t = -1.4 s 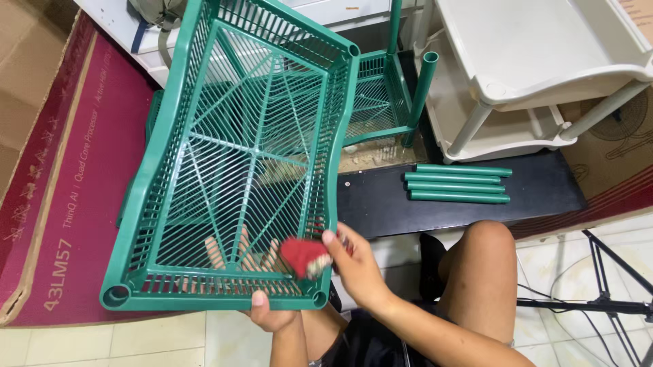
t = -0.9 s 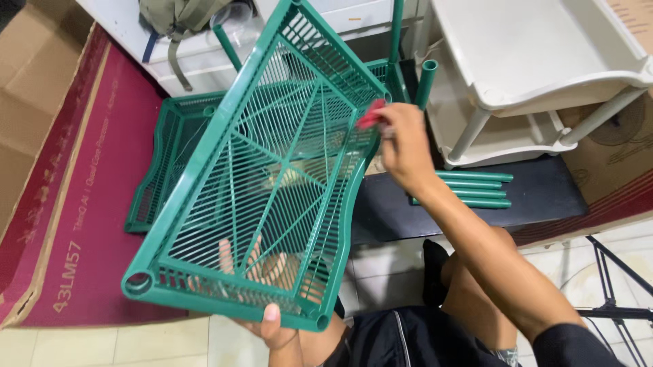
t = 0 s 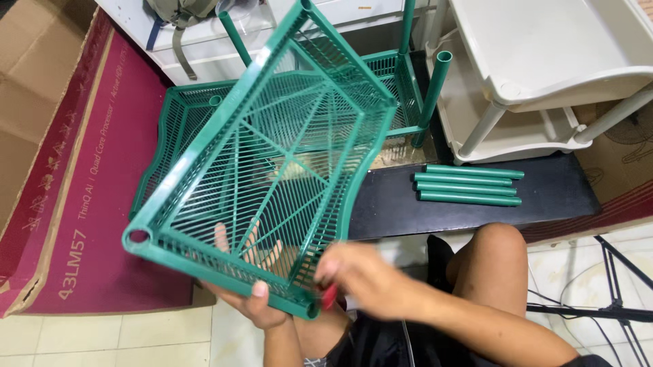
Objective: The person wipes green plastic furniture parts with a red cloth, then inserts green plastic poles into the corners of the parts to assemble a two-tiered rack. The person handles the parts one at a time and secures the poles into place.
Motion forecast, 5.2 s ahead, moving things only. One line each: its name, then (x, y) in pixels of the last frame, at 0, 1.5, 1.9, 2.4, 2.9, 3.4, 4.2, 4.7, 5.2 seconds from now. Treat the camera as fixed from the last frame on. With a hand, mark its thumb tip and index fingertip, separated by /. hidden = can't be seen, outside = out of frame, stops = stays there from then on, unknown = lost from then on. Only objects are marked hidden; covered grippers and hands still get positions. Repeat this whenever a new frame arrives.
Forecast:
green plastic basket tray: (281, 163) (357, 195) (346, 198) (330, 214) (345, 206) (352, 204) (347, 198) (352, 200) (353, 205)
red cloth: (328, 294) (288, 242) (388, 172) (317, 174) (473, 157) (428, 215) (423, 208) (497, 191) (556, 183)
left hand: (263, 277)/(192, 253) (243, 235)/(257, 194) (240, 238)/(247, 194) (230, 267)/(223, 210) (226, 255)/(232, 200) (231, 239)/(251, 197) (224, 229)/(248, 194) (235, 226)/(255, 188) (237, 222)/(260, 190)
right hand: (329, 268)/(322, 277) (301, 261)/(287, 262) (398, 184)/(378, 186) (327, 184)/(308, 173) (487, 158)/(477, 147) (463, 186)/(440, 190) (437, 185)/(426, 198) (512, 162)/(498, 180) (542, 173)/(552, 165)

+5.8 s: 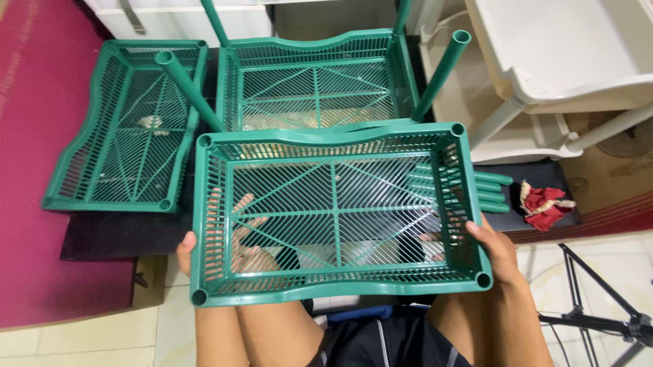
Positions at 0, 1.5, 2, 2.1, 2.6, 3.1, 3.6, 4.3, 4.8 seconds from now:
green plastic basket tray: (336, 212) outside outside outside outside outside outside outside outside
left hand: (186, 240)/(219, 192) (130, 82)/(88, 61) (134, 57)/(90, 39) (137, 59)/(92, 39) (135, 55)/(95, 37) (142, 53)/(103, 35) (150, 52)/(109, 34) (148, 63)/(107, 46) (153, 65)/(110, 49)
right hand: (471, 223)/(449, 201) (429, 77)/(455, 58) (445, 79)/(428, 100) (442, 83)/(425, 100) (438, 84)/(424, 103) (437, 86)/(422, 102) (437, 87)/(422, 102) (438, 85)/(423, 100) (443, 80)/(428, 90)

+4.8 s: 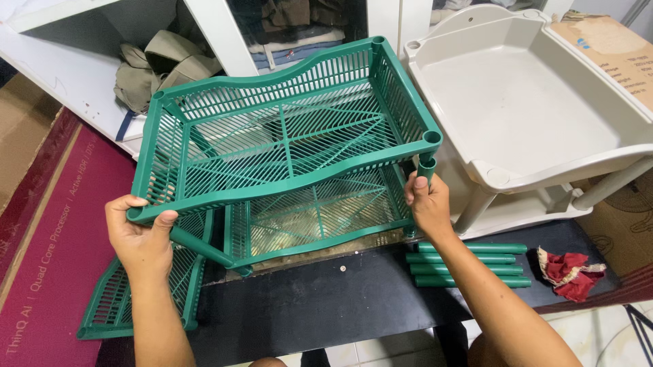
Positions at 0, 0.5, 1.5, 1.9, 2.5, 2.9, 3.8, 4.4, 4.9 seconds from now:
green plastic basket tray: (286, 136) (287, 133) (284, 141) (280, 144) (280, 144) (282, 144) (309, 136) (319, 136) (319, 137)
green rack base with poles: (318, 209) (317, 208) (307, 216) (301, 218) (302, 220) (302, 218) (313, 216) (316, 215) (321, 215)
left hand: (173, 212)/(142, 206) (170, 212)/(140, 205) (146, 212)/(141, 199) (127, 224)/(152, 209) (137, 218)/(155, 219) (137, 222)/(155, 217) (441, 154)/(463, 119) (434, 156)/(458, 130) (437, 152)/(450, 128)
right hand: (418, 177)/(411, 184) (423, 158)/(425, 140) (419, 164)/(420, 155) (419, 163)/(418, 153) (421, 164)/(420, 153) (422, 163)/(422, 156) (419, 174)/(416, 159) stops

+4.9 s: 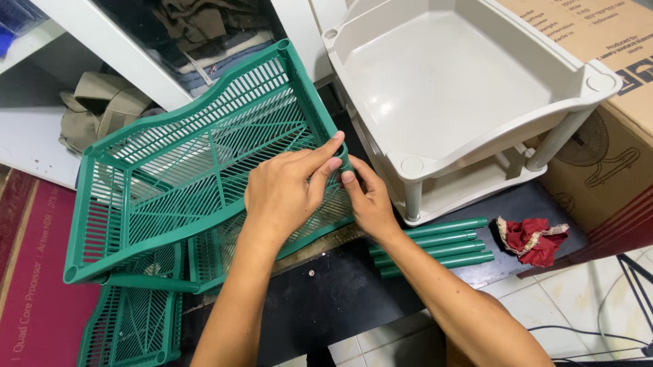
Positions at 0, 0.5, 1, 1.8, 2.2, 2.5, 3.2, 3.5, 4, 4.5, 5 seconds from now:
green plastic basket tray: (214, 165) (201, 172) (201, 172) (196, 177) (198, 175) (203, 178) (192, 179) (212, 174) (231, 168) (200, 179) (194, 171)
green rack base with poles: (255, 232) (242, 244) (255, 240) (236, 247) (238, 243) (251, 244) (262, 234) (277, 236) (305, 218) (283, 237) (254, 237)
left hand: (335, 162)/(343, 133) (332, 164)/(339, 136) (186, 215)/(181, 201) (69, 264)/(102, 252) (73, 264)/(109, 249) (60, 273)/(104, 250) (252, 185)/(242, 183) (329, 144)/(304, 181) (332, 147)/(314, 178) (306, 153)/(294, 160) (36, 324)/(42, 303)
right hand: (343, 174)/(337, 157) (344, 169)/(338, 153) (357, 165)/(340, 153) (338, 146)/(334, 169) (340, 142)/(337, 167) (313, 189)/(323, 160) (336, 190)/(320, 199) (339, 187)/(326, 204) (351, 174)/(325, 198) (346, 184)/(325, 201) (345, 183)/(323, 200)

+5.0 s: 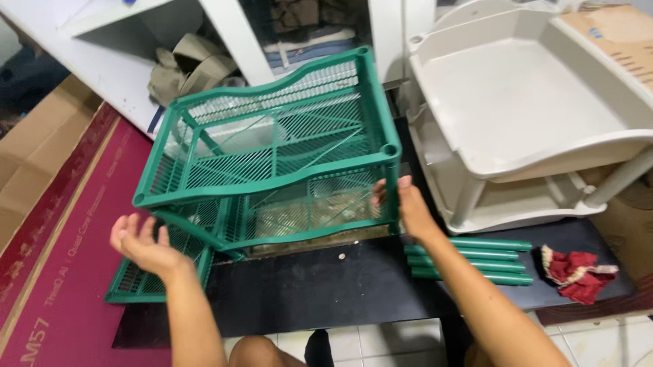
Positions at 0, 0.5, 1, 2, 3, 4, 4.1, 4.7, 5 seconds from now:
green plastic basket tray: (273, 138) (275, 138) (293, 164) (286, 150) (275, 149) (288, 140) (289, 137) (303, 138) (299, 139)
green rack base with poles: (309, 209) (305, 212) (319, 218) (322, 235) (299, 248) (321, 241) stops
left hand: (121, 234)/(126, 220) (165, 223)/(192, 219) (190, 152)/(209, 155) (235, 269)/(258, 249) (213, 244)/(245, 247) (398, 160)/(354, 172) (400, 154)/(351, 159) (387, 160)/(360, 170) (390, 160)/(360, 170)
right hand: (406, 178)/(377, 192) (375, 198)/(390, 217) (303, 299)/(307, 291) (421, 189)/(420, 199) (368, 234)/(366, 226) (381, 221)/(367, 231) (381, 221)/(365, 227) stops

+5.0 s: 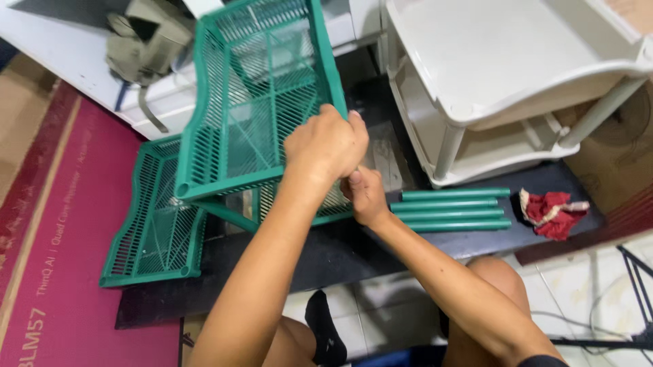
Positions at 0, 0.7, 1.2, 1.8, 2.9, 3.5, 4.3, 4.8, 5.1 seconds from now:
green plastic basket tray: (265, 97) (256, 100) (259, 103) (235, 108) (212, 109) (231, 112) (237, 99) (248, 99) (255, 99)
green rack base with poles: (301, 199) (286, 197) (284, 196) (273, 178) (264, 174) (275, 172) (271, 174) (277, 167) (293, 164)
left hand: (357, 110)/(330, 125) (180, 202)/(214, 190) (194, 202)/(232, 199) (120, 167)/(161, 167) (215, 202)/(188, 195) (185, 214)/(156, 216) (105, 180)/(143, 170) (117, 178)/(150, 170) (186, 126)/(191, 127)
right hand: (355, 172)/(340, 181) (363, 163)/(342, 184) (377, 158)/(357, 190) (236, 230)/(243, 240) (342, 17)/(353, 13) outside/(345, 21) (379, 81)/(372, 94) (378, 100)/(377, 103) (389, 124)/(377, 122)

